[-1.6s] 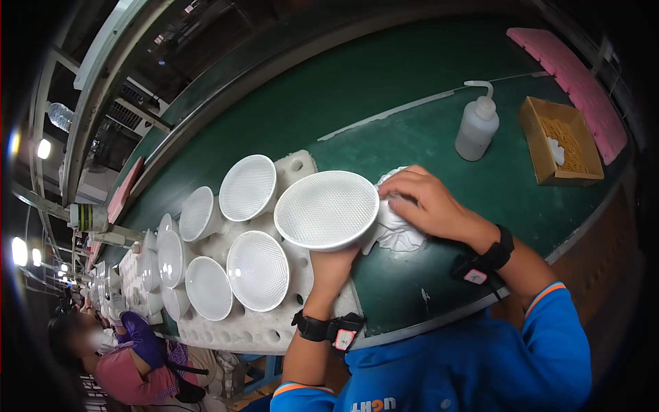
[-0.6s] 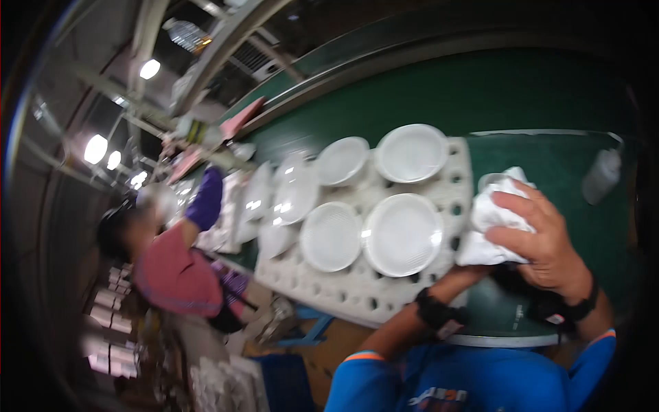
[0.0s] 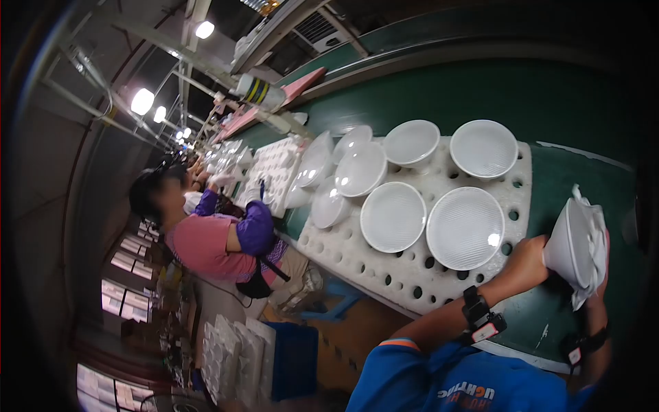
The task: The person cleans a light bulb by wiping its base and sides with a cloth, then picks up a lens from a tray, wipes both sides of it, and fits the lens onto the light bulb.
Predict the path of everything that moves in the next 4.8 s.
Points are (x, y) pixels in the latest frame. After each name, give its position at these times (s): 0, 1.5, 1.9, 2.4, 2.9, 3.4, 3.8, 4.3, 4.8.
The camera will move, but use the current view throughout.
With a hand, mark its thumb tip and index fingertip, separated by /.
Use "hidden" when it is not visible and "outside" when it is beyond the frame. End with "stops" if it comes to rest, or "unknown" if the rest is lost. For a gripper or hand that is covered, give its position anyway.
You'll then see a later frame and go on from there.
white cone-shaped light bulb: (568, 247) (566, 233) (570, 249) (569, 242) (570, 256) (574, 263) (575, 269) (556, 237) (555, 238)
white wiping cloth: (595, 247) (611, 260) (611, 260) (611, 260) (611, 260) (611, 260) (611, 260) (599, 252) (572, 312)
left hand: (547, 261)/(548, 247) (549, 253)/(544, 240) (546, 259)/(540, 252) (539, 252)/(543, 236) (534, 254)/(543, 239) (537, 239)/(536, 245) (541, 250)/(531, 251) (519, 231)/(513, 238) (514, 227)/(511, 235)
right hand: (597, 253)/(597, 225) (594, 269)/(596, 243) (591, 275)/(593, 253) (585, 280)/(593, 228) (586, 289)/(595, 232) (585, 301)/(596, 265) (597, 271)/(598, 246) (596, 265)/(597, 241) (568, 325)/(568, 326)

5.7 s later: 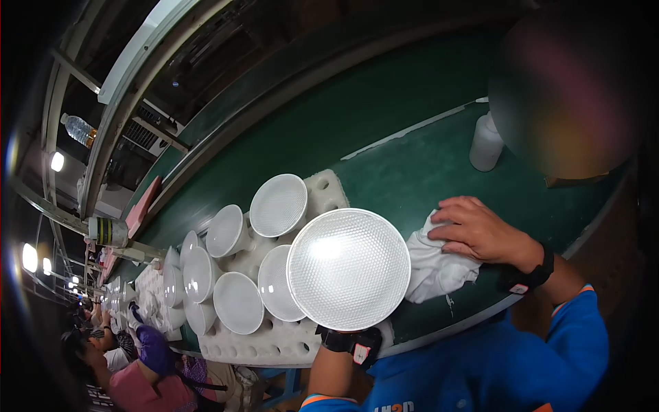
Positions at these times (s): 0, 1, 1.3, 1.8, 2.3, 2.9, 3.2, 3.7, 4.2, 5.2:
white cone-shaped light bulb: (348, 270) (358, 294) (369, 289) (407, 280) (412, 260) (410, 251) (395, 250) (387, 241) (388, 232) (399, 234)
white wiping cloth: (441, 262) (442, 258) (447, 262) (453, 280) stops
left hand: (330, 253)/(351, 239) (335, 255)/(351, 261) (342, 257)/(356, 269) (349, 249)/(364, 261) (352, 246)/(365, 258) (354, 241)/(366, 254) (351, 241)/(360, 253) stops
right hand: (448, 247)/(439, 235) (459, 256)/(455, 243) (466, 247)/(450, 245) (436, 261)/(413, 227) (429, 257)/(400, 222) (413, 209)/(395, 213) (411, 244)/(383, 227) (409, 255)/(387, 251) (412, 260)/(388, 229) (431, 255)/(391, 216)

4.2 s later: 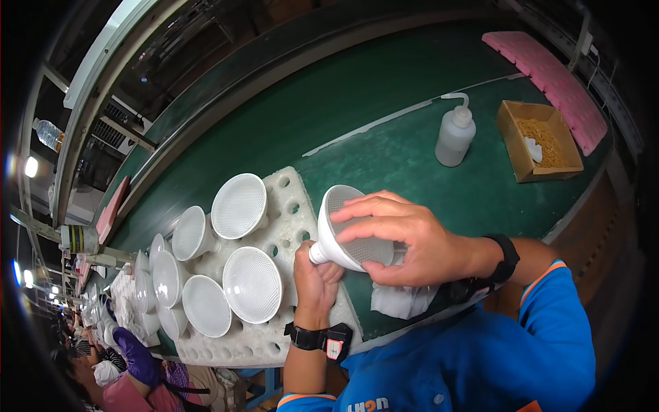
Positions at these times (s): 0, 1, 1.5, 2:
white cone-shaped light bulb: (348, 233) (359, 233) (365, 236) (366, 239)
right hand: (372, 262)/(343, 233) (392, 256)/(348, 217) (391, 246)/(361, 218) (394, 246)/(358, 216)

